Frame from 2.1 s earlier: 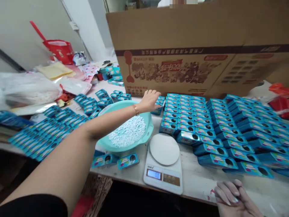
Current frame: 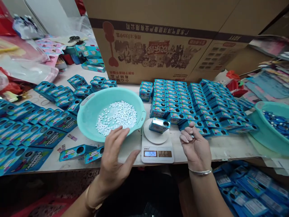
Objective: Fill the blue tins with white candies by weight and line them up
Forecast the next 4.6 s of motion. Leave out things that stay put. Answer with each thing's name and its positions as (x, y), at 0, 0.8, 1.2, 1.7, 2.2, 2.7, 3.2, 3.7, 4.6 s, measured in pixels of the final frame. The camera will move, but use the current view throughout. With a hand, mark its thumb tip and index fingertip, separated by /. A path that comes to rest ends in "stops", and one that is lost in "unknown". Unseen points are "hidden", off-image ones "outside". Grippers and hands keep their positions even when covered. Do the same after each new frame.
left hand: (135, 146)/(131, 129) (166, 128)/(164, 113) (159, 131)/(153, 112) (137, 137)/(137, 126) (138, 144)/(138, 134) (139, 146)/(139, 135) (148, 134)/(149, 127) (157, 120)/(157, 122) (133, 161)/(133, 158)
right hand: (191, 124)/(192, 126) (185, 107)/(182, 110) (205, 125)/(204, 127) (201, 131)/(199, 136) (165, 124)/(163, 123) (158, 122)/(158, 123) (180, 107)/(181, 112) (203, 128)/(203, 132) (179, 123)/(176, 123)

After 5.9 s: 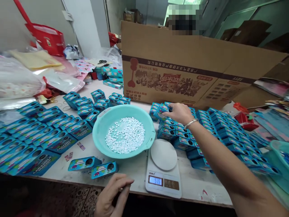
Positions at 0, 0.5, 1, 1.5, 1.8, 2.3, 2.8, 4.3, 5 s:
blue candy tin: (164, 112) (155, 116) stops
blue candy tin: (104, 170) (105, 169) (128, 174) (171, 151) (169, 151) (169, 151) (173, 146) (171, 151) (170, 151)
handful of white candies: hidden hidden hidden hidden hidden hidden hidden (126, 130) (188, 144)
left hand: (125, 187)/(130, 183) (102, 174)/(104, 176) (125, 179)/(124, 182) (173, 150)/(170, 150) (142, 154)/(143, 155) (157, 152)/(161, 145) (173, 146)/(177, 136) (130, 168)/(127, 162) (170, 157)/(172, 145)
right hand: (164, 113)/(170, 113) (154, 119)/(157, 117) (188, 140)/(184, 139) (221, 196)/(220, 195) (205, 184)/(205, 178) (197, 148)/(198, 151) (193, 140)/(187, 138) (122, 124)/(119, 128) (191, 128)/(190, 133)

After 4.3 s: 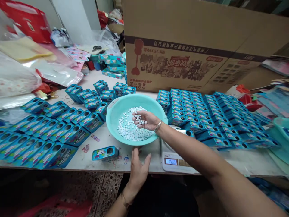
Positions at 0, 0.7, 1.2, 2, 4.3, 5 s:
blue candy tin: (185, 134) (183, 135) (181, 133) (164, 106) stops
blue candy tin: (105, 153) (105, 153) (105, 153) (105, 153) (108, 153) (184, 133)
handful of white candies: (140, 119) (203, 126) (204, 127) (236, 172) hidden (234, 177)
left hand: (147, 153)/(143, 148) (187, 140)/(190, 129) (188, 137)/(190, 128) (176, 141)/(177, 131) (106, 163)/(110, 145) (183, 136)/(183, 130)
right hand: (134, 113)/(132, 118) (206, 112)/(206, 116) (208, 113)/(205, 118) (236, 158)/(237, 165) unknown

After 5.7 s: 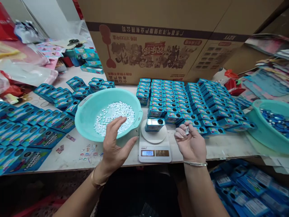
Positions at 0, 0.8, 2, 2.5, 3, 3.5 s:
handful of white candies: (186, 131) (168, 114) hidden hidden hidden hidden
left hand: (134, 135)/(127, 119) (161, 130)/(159, 114) (124, 146)/(124, 137) (143, 136)/(145, 127) (150, 121)/(153, 120) (153, 120)/(153, 122)
right hand: (187, 122)/(188, 124) (174, 101)/(172, 107) (202, 144)/(203, 146) (196, 135)/(192, 138) (187, 120)/(182, 126) (191, 126)/(185, 131)

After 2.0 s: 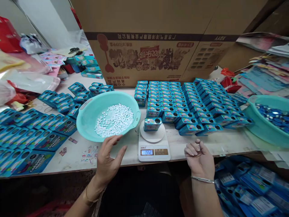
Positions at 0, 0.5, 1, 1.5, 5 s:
blue candy tin: (153, 124) (153, 124) (154, 124) (155, 123) (132, 86)
left hand: (123, 145)/(123, 136) (141, 135)/(142, 126) (147, 121)/(151, 120) (150, 119)/(150, 121) (72, 91)/(61, 64)
right hand: (198, 141)/(199, 143) (191, 131)/(189, 135) (181, 117)/(177, 124) (185, 123)/(181, 129) (176, 143)/(181, 147)

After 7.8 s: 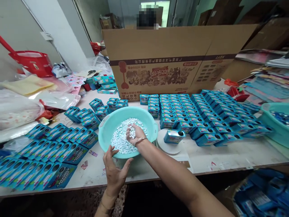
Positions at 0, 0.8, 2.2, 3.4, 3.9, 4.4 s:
blue candy tin: (174, 137) (177, 132) (178, 135) stops
handful of white candies: hidden (191, 122) (223, 128) (192, 119) (190, 123) (196, 123)
left hand: (130, 156)/(110, 145) (183, 136)/(181, 129) (168, 130)/(163, 120) (176, 135)/(175, 129) (178, 136)/(176, 128) (178, 137)/(175, 126)

